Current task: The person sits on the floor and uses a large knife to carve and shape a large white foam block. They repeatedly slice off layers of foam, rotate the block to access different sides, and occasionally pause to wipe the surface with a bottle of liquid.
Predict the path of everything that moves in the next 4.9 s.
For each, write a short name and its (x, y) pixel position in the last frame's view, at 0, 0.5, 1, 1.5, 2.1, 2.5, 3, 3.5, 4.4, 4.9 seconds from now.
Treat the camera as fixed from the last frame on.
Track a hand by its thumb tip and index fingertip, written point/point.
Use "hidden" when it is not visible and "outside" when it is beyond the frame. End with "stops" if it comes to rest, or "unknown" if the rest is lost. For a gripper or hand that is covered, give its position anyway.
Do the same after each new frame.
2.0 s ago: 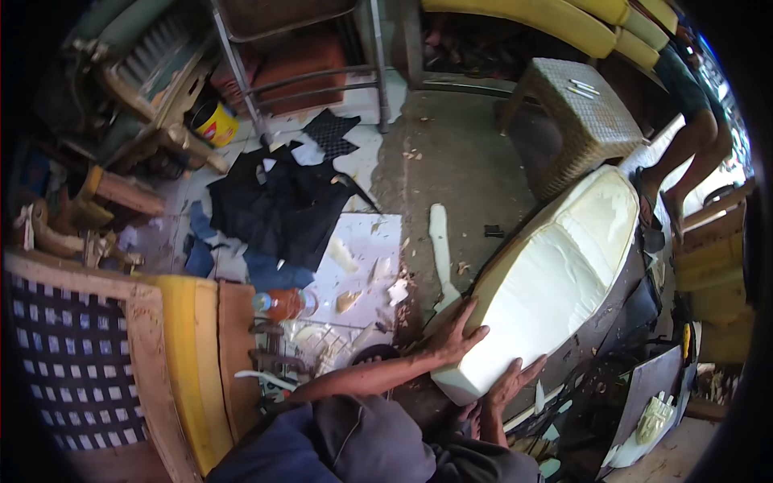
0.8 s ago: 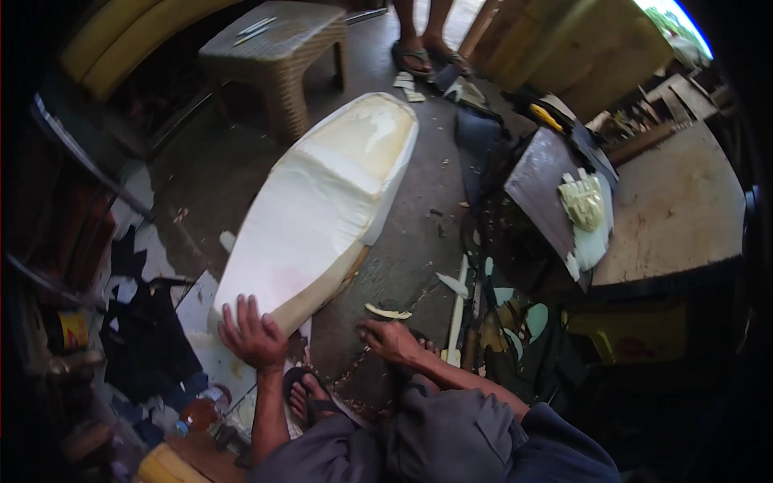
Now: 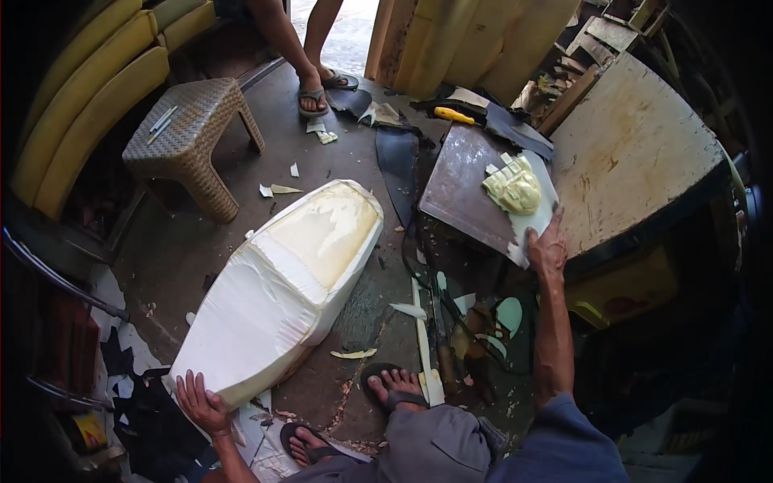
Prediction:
large white foam seat block: (280, 290) (284, 281) (282, 288) (267, 301) (254, 293) (239, 292) (245, 290) (236, 295) (233, 314) (238, 293)
long knife with wooden handle: (440, 328) (440, 328) (440, 328) (440, 328) (440, 328) (450, 326) (452, 321) (442, 323) (289, 330) (280, 362)
thin ragged white foam sheet: (534, 215) (546, 196) (299, 393) (395, 357) stops
glove-shaped pale foam piece: (513, 185) (507, 170) (495, 152) stops
left hand: (207, 394)/(197, 377) (203, 390)/(198, 375) (249, 360)/(250, 332) (263, 385)/(247, 372) (202, 364)/(184, 337) (293, 335)/(282, 305) (300, 321)/(310, 297) (285, 361)/(257, 356) (233, 365)/(247, 348) (205, 349)/(200, 352)
right hand: (530, 229)/(561, 206) (553, 199)/(557, 188) (369, 370)/(346, 353) (416, 329)/(409, 311) (356, 346)/(345, 320) (456, 376)/(463, 363) (464, 377)/(473, 367) (456, 370)/(462, 364) (375, 387)/(374, 373) (370, 392)/(346, 370)

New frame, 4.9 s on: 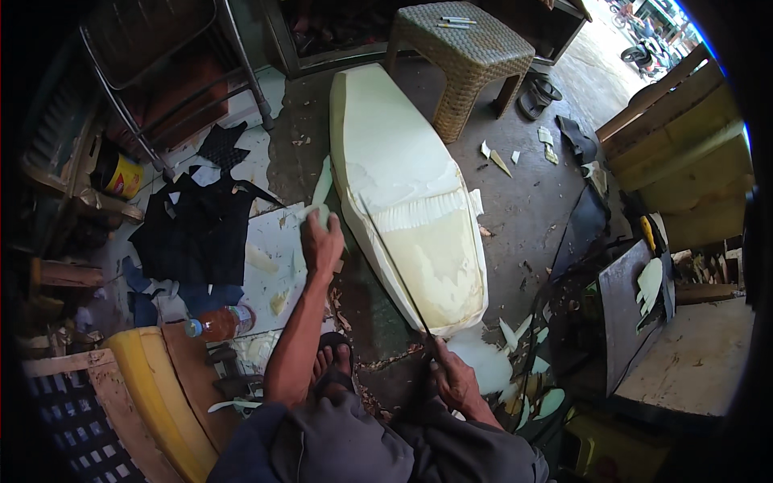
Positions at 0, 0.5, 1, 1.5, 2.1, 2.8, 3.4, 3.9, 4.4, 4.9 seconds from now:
long knife with wooden handle: (401, 284) (384, 272) (388, 273) (402, 289) (397, 283) (394, 292) (393, 295) (409, 330) (492, 273) (498, 260)
left hand: (332, 213)/(319, 209) (398, 227)/(403, 178) (401, 232)/(408, 182) (406, 231)/(410, 179) (404, 231)/(410, 181) (399, 233)/(403, 183) (397, 228)/(407, 180) (375, 194)/(378, 175) (444, 263)/(462, 244) (442, 267)/(457, 248)
right hand: (433, 368)/(438, 336) (411, 329)/(407, 299) (413, 329)/(410, 297) (431, 356)/(430, 325) (427, 355)/(425, 321) (426, 362)/(423, 327) (421, 360)/(420, 329) (453, 389)/(462, 359) (472, 337)/(485, 315) (473, 338)/(484, 315)

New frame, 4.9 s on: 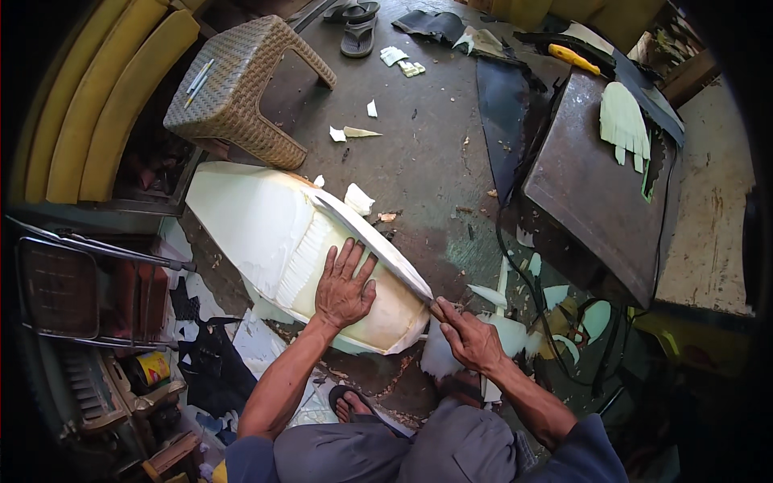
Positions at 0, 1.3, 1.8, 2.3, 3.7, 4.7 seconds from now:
long knife with wooden handle: (393, 260) (402, 277) (389, 252) (406, 271) (508, 294) (420, 247)
tapered white foam strip: hidden hidden hidden hidden (429, 229) (495, 269)
left hand: (371, 284)/(371, 258) (368, 287)/(372, 255) (369, 285)/(375, 253) (362, 284)/(368, 252) (422, 238)/(399, 223) (298, 311)/(327, 292)
right hand: (446, 329)/(442, 300) (460, 340)/(457, 312) (441, 307)/(438, 280) (451, 321)/(449, 293) (511, 339)/(518, 316) (422, 292)/(432, 263)

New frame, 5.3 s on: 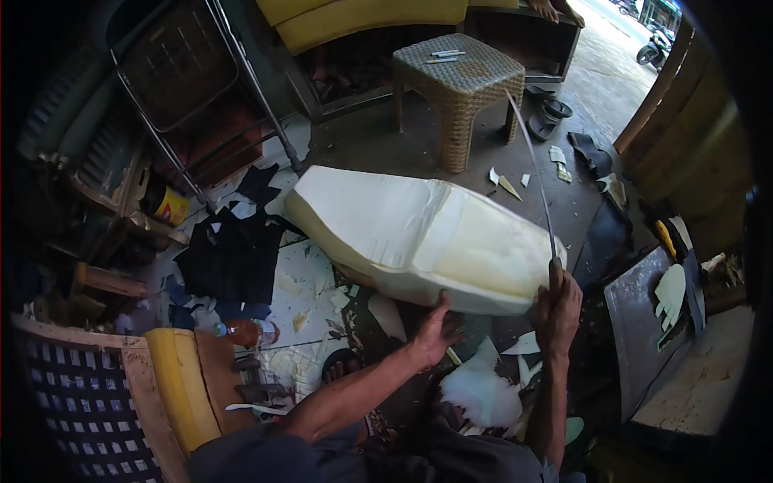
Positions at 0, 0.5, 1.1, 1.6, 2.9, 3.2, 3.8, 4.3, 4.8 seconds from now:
large white foam seat block: (423, 239) (434, 236) (434, 255) (423, 256) (434, 256) (435, 252) (438, 259) (434, 261) (436, 267)
long knife with wooden handle: (543, 205) (545, 313) (560, 345) (560, 354) stops
tapered white foam strip: (523, 345) (523, 345) (523, 345) (511, 345) (453, 354) (467, 311) (465, 316) (459, 326) (497, 334)
left hand: (447, 294)/(452, 301) (330, 207)/(319, 188) (324, 268)/(312, 246) (315, 296)/(307, 278) (362, 351)/(409, 334) (363, 353)/(412, 334) (381, 355)/(420, 341) (395, 359)/(429, 343) (383, 314)/(373, 281)
right hand: (549, 288)/(562, 268) (523, 377)/(538, 366) (541, 391)/(558, 377) (513, 352)/(519, 339) (481, 359)/(470, 348) (480, 303)/(481, 278) (464, 308)/(488, 290) (466, 316)/(490, 294) (471, 393)/(495, 365)

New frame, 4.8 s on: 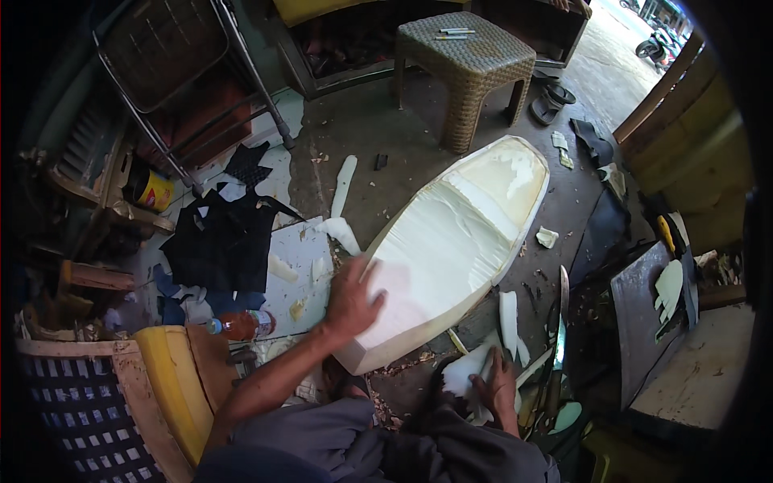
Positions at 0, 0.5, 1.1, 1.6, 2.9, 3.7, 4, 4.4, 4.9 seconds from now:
large white foam seat block: (441, 251) (442, 248) (424, 225) (415, 233) (410, 203) (418, 197) (416, 234) (406, 219) (399, 209)
left hand: (386, 300)/(376, 266) (374, 290)/(353, 267) (349, 232)/(334, 205) (337, 235)/(337, 208) (256, 198)/(270, 197) (249, 196)/(264, 196) (246, 197)/(263, 203) (357, 201)/(343, 181) (375, 210)/(366, 183)
right hand: (472, 378)/(495, 349) (484, 328)/(508, 308) (467, 330)/(482, 310) (512, 334)/(525, 318) (540, 221)/(522, 211) (534, 224)/(516, 213) (510, 284)/(497, 282) (442, 325)/(446, 314) (542, 389)/(555, 381)

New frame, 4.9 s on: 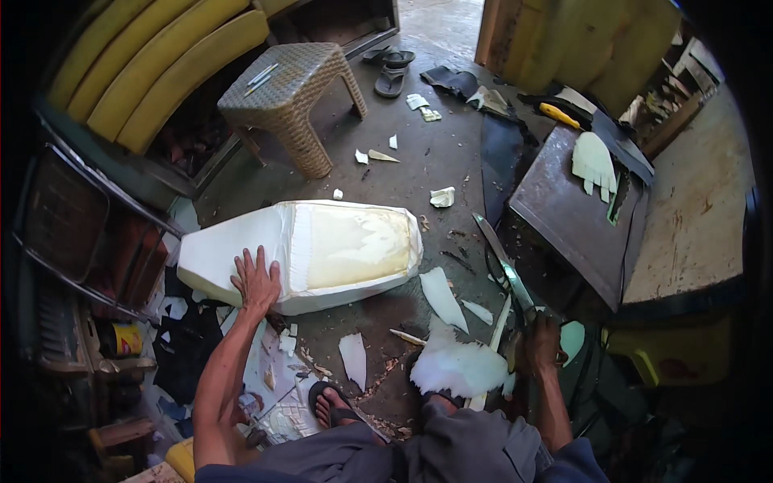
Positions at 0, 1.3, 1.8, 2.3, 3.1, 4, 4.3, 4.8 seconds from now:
large white foam seat block: (300, 254) (313, 273) (311, 274) (309, 275) (305, 272) (301, 266) (298, 264) (294, 262)
long knife with wooden handle: (513, 280) (446, 246) (429, 254) (429, 258) (421, 283) (410, 285) (404, 278) (387, 251)
left hand: (279, 267)/(262, 248) (416, 303)/(421, 280) unknown
right hand: (530, 331)/(539, 316) (451, 310)/(455, 296) (434, 310)/(427, 317) (435, 312)/(429, 320) (431, 344)/(429, 341) (417, 334)/(418, 331) (412, 332)/(413, 326) (400, 306)/(402, 312)

